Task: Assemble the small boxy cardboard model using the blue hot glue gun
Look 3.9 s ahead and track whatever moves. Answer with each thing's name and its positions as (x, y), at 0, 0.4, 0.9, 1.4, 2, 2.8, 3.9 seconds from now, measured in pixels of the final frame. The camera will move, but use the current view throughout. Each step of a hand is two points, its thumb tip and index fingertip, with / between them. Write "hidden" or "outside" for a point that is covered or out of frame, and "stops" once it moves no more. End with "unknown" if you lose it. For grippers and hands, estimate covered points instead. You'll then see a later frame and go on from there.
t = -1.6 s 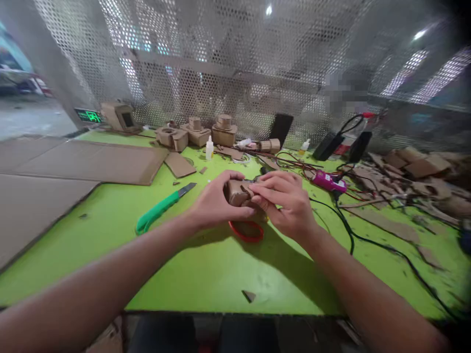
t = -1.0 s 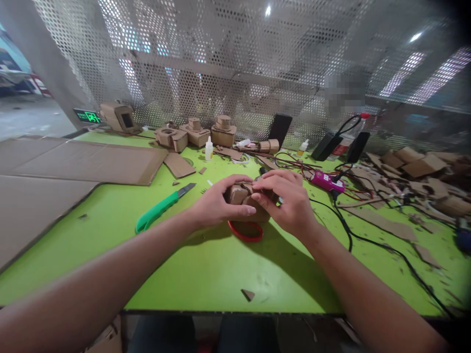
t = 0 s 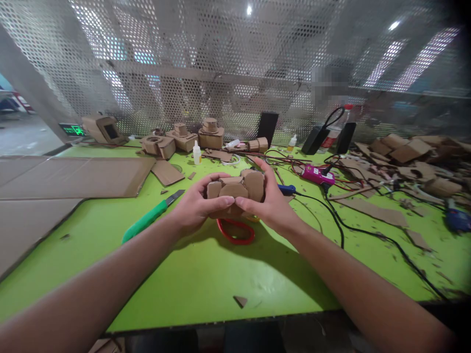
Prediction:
small boxy cardboard model: (235, 193) (237, 192) (237, 192) (238, 193) (238, 195) (225, 178) (237, 190)
left hand: (233, 201)/(228, 179) (236, 202)/(230, 177) (238, 205)/(235, 177) (238, 206)/(234, 177) (238, 211)/(241, 186) (220, 179)/(219, 172) (237, 205)/(232, 176)

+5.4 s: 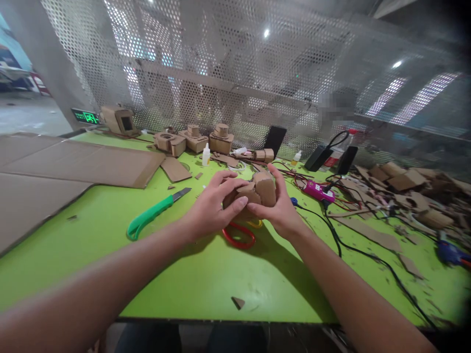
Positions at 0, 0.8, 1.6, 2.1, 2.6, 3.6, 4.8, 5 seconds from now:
left hand: (245, 199)/(248, 185) (242, 191)/(248, 185) (241, 191)/(243, 175) (242, 192)/(244, 179) (244, 196)/(249, 188) (247, 200)/(252, 190) (247, 196)/(249, 183) (247, 197)/(251, 185)
right hand: (248, 206)/(268, 166) (247, 209)/(264, 167) (247, 209)/(262, 168) (245, 209)/(260, 168) (243, 211)/(258, 170) (244, 209)/(257, 172) stops

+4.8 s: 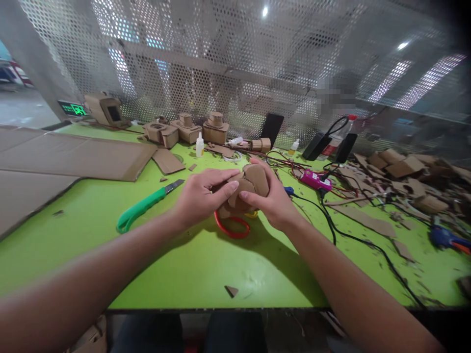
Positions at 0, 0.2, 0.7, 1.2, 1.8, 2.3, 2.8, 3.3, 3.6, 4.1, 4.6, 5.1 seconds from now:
small boxy cardboard model: (247, 189) (246, 189) (247, 185) (250, 188) (242, 188) (236, 196) (237, 195) (232, 195) (206, 160) (213, 166) (219, 169) (223, 173)
blue hot glue gun: (288, 191) (288, 191) (288, 191) (288, 191) (288, 191) (288, 191) (288, 191) (288, 191) (288, 191) (265, 181) (287, 167) (275, 181)
left hand: (239, 185)/(242, 173) (239, 187)/(244, 174) (238, 189)/(243, 180) (236, 194)/(243, 188) (238, 210)/(237, 182) (236, 216)/(240, 166) (236, 211)/(238, 165) (232, 212)/(237, 162) (209, 165)/(202, 145) (215, 171)/(203, 146) (221, 178)/(207, 146) (228, 190)/(220, 149)
right hand: (238, 193)/(249, 160) (239, 195)/(249, 162) (242, 204)/(257, 163) (246, 207)/(263, 166) (237, 206)/(249, 165) (234, 215)/(242, 163) (238, 213)/(246, 160) (237, 214)/(243, 158) (267, 177)/(264, 164) (278, 191)/(269, 182) (275, 183)/(265, 189) (261, 196)/(257, 195)

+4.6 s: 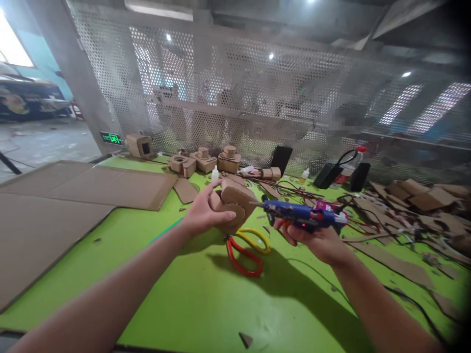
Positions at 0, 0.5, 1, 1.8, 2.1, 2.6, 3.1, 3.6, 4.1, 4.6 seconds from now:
blue hot glue gun: (298, 214) (287, 226) (287, 225) (296, 222) (298, 222) (302, 221) (296, 226) (295, 226) (290, 228) (284, 232)
left hand: (237, 214)/(224, 180) (243, 226)/(235, 185) (240, 226)/(235, 185) (239, 220)/(230, 186) (237, 215)/(231, 190) (235, 212)/(229, 194) (234, 209)/(228, 194) (235, 204)/(227, 194) stops
right hand: (287, 224)/(278, 226) (274, 235)/(270, 231) (274, 234)/(270, 228) (281, 230)/(278, 231) (279, 230)/(278, 230) (281, 229)/(276, 225) (277, 234)/(276, 230) (276, 233)/(277, 231) (274, 234)/(276, 233) (272, 238)/(276, 241)

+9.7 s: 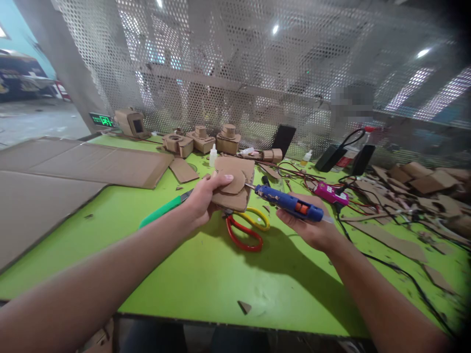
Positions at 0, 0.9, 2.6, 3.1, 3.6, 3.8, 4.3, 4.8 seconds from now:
small boxy cardboard model: (233, 182) (231, 181) (253, 203) (256, 203) (257, 205) (252, 197) (228, 176) (229, 178)
blue hot glue gun: (290, 203) (299, 201) hidden (303, 188) (309, 185) (311, 184) (260, 223) (256, 221)
left hand: (234, 178)/(229, 177) (232, 176)/(227, 177) (262, 203)/(240, 184) (266, 208)/(243, 185) (264, 213)/(243, 183) (255, 200)/(236, 177) (228, 179)/(221, 177) unknown
right hand: (273, 212)/(292, 219) (280, 210)/(282, 209) unknown

